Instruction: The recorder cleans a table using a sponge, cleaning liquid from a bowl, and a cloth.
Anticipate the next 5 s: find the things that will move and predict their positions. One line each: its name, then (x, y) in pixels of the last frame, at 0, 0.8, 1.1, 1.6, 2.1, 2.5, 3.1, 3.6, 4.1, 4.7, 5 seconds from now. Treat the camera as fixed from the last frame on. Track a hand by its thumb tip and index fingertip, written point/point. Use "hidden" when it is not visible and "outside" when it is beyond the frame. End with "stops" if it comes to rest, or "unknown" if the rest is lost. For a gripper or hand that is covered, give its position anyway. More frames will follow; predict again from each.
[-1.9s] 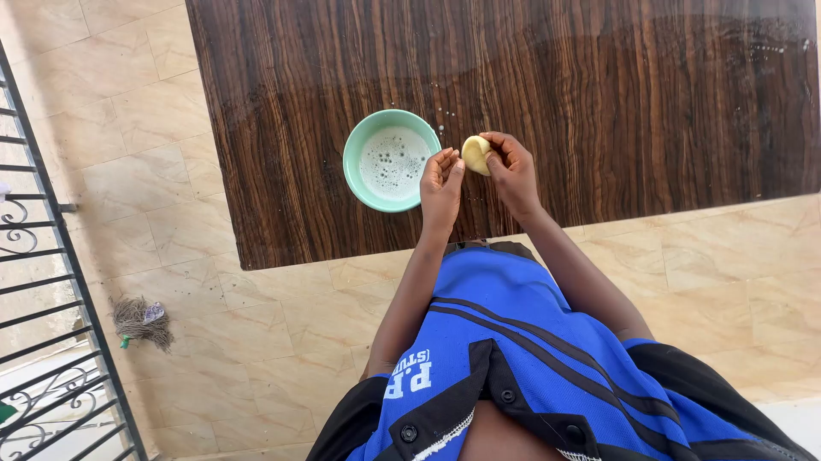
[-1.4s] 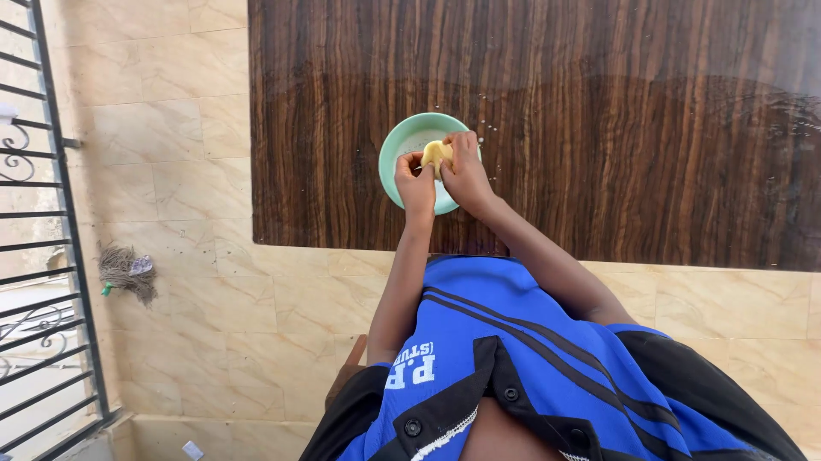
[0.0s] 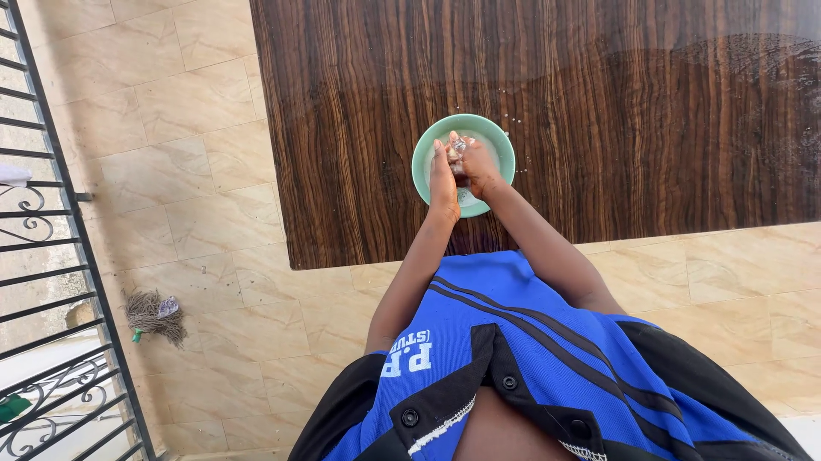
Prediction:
round yellow sponge: (458, 152) (450, 152) (449, 169) (537, 184) (699, 200) (765, 166) outside outside outside outside outside
left hand: (433, 143)/(452, 142) (426, 148)/(443, 141) (421, 151)/(442, 146) (512, 166)/(532, 162) (671, 171)/(682, 179) (753, 137)/(736, 143) outside/(791, 118) outside outside/(796, 106) outside outside
right hand: (451, 133)/(447, 147) (442, 146)/(441, 149) (454, 170)/(457, 143) (545, 182)/(550, 168) (699, 200)/(690, 190) (772, 162)/(765, 154) outside outside outside outside outside

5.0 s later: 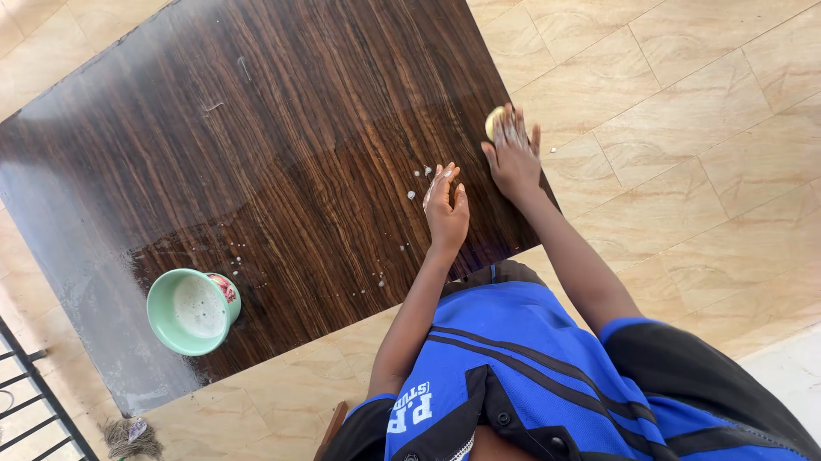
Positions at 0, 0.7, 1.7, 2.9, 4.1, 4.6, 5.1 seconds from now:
round yellow sponge: (502, 124) (465, 126) (486, 170) (426, 127) (378, 220) (480, 237) (512, 230)
left hand: (461, 187)/(457, 170) (444, 186)/(440, 168) (422, 214)/(416, 184) (384, 202)/(383, 178) (403, 205)/(400, 187) (413, 251)/(412, 233) (441, 273)/(437, 256)
right hand: (484, 143)/(497, 113) (436, 153)/(462, 116) (460, 184)/(478, 153) (407, 148)/(433, 112) (367, 261)/(384, 222) (445, 252)/(485, 227) (482, 252)/(513, 220)

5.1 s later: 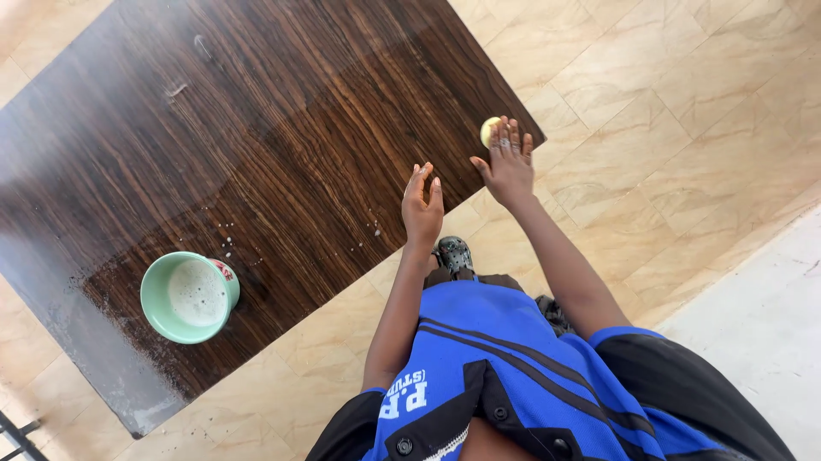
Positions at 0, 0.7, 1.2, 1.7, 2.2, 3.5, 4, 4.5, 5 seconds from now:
round yellow sponge: (496, 133) (521, 138) (514, 146) (402, 202) (375, 188) (343, 157) (392, 106) (294, 153) (298, 140)
left hand: (437, 181)/(430, 166) (469, 173)/(462, 159) (496, 165)/(492, 150) (428, 193)/(421, 180) (355, 221)/(348, 210) (295, 217)/(291, 202) (293, 187)/(290, 174) (287, 169)/(282, 156) (279, 168)/(273, 155)
right hand: (473, 161)/(496, 126) (494, 165)/(518, 130) (497, 167)/(515, 132) (408, 234)/(411, 200) (379, 190)/(378, 185) (321, 186)/(333, 151) (372, 127)/(391, 97) (298, 183)/(294, 164) (298, 165)/(296, 147)

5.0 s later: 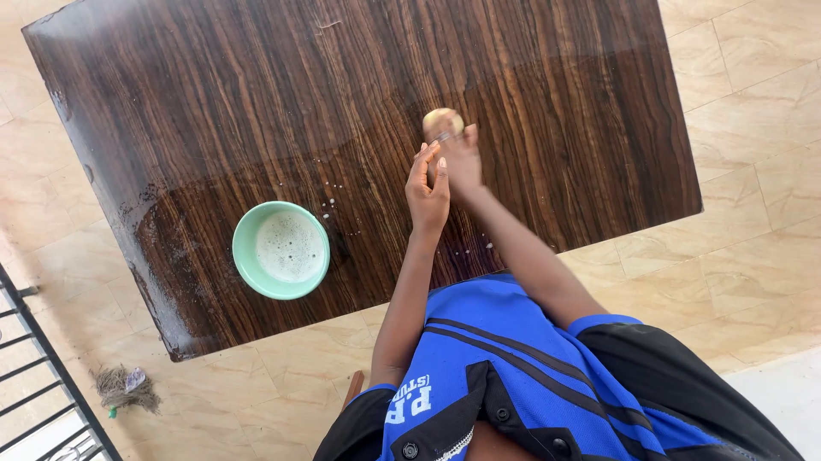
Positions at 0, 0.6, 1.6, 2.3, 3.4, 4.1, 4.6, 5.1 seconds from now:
round yellow sponge: (443, 125) (529, 144) (416, 233) (436, 266) (536, 224) (468, 192) (384, 247) (352, 266)
left hand: (442, 163)/(438, 146) (449, 196)/(445, 179) (434, 251)/(439, 227) (471, 273)/(480, 250) (458, 290)/(466, 269) (391, 278)/(401, 259) (370, 269)/(377, 254) (342, 267)/(338, 246)
right hand: (432, 152)/(436, 132) (494, 162)/(522, 133) (407, 269)/(417, 234) (426, 298)/(456, 256) (498, 245)/(529, 214) (438, 212)/(463, 181) (392, 253)/(383, 248) (365, 266)/(362, 252)

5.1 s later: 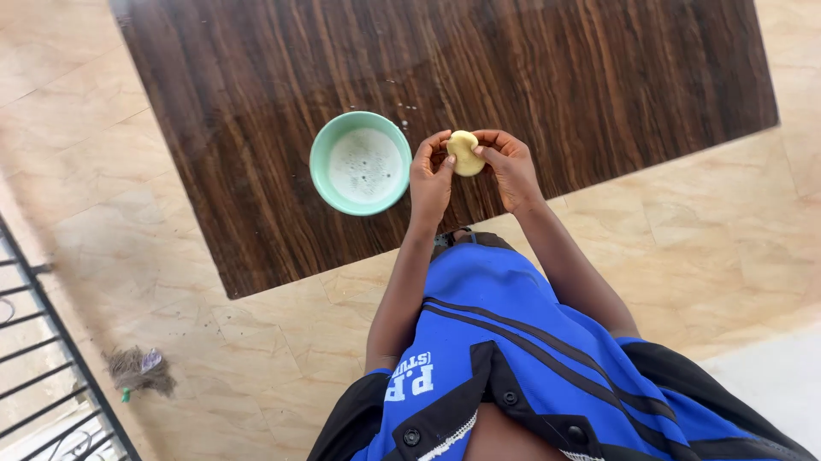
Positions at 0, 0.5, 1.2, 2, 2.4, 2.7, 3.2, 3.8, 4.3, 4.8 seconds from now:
round yellow sponge: (464, 152) (386, 159) (353, 163) (344, 150) (339, 149) (337, 150) (336, 153) (369, 141) (396, 133) (413, 131)
left hand: (453, 155)/(450, 133) (376, 165)/(370, 155) (354, 165)/(352, 160) (342, 159)/(339, 147) (341, 161)/(342, 156) (341, 162)/(342, 158) (336, 165)/(336, 158) (322, 164)/(324, 160) (315, 170)/(305, 162) (317, 163)/(315, 154)
right hand: (481, 148)/(476, 137) (390, 148)/(381, 139) (359, 169)/(355, 159) (337, 150)/(339, 149) (333, 142)/(346, 154) (330, 141)/(341, 155) (331, 150)/(346, 156) (368, 149)/(354, 133) (384, 135)/(385, 126) (399, 130)/(396, 119)

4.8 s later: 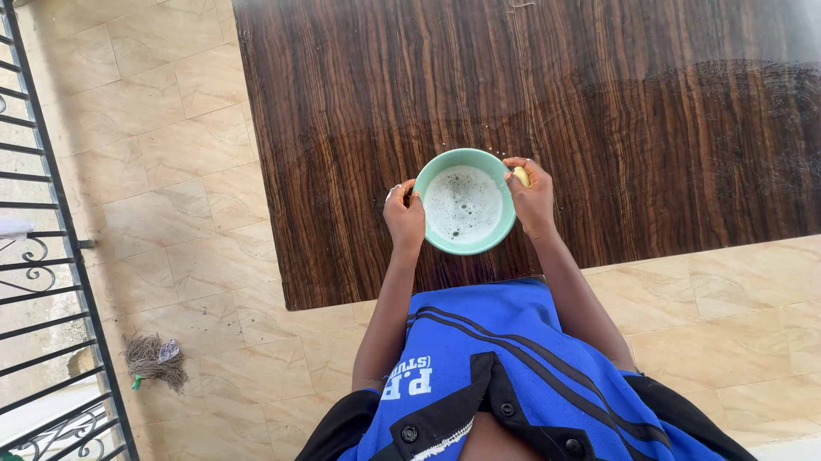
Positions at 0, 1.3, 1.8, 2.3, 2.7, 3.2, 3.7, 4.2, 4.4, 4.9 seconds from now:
round yellow sponge: (520, 177) outside outside outside outside (819, 161) (648, 159) (551, 154) (508, 169) (546, 125)
mint green plastic bowl: (464, 201) (722, 176) (750, 174) (743, 174) (768, 172) stops
left hand: (416, 191)/(415, 182) (712, 148)/(699, 140) (762, 139)/(746, 130) (764, 143)/(745, 131) (818, 160)/(796, 140) (754, 161)/(734, 147) (620, 164)/(611, 160) (492, 173)/(489, 170) (472, 173)/(469, 172) (475, 166)/(471, 165)
right hand: (505, 173)/(503, 162) outside outside outside outside outside/(818, 135) (657, 139)/(650, 142) (538, 165)/(548, 153) (488, 195)/(500, 173) (523, 145)/(543, 123)

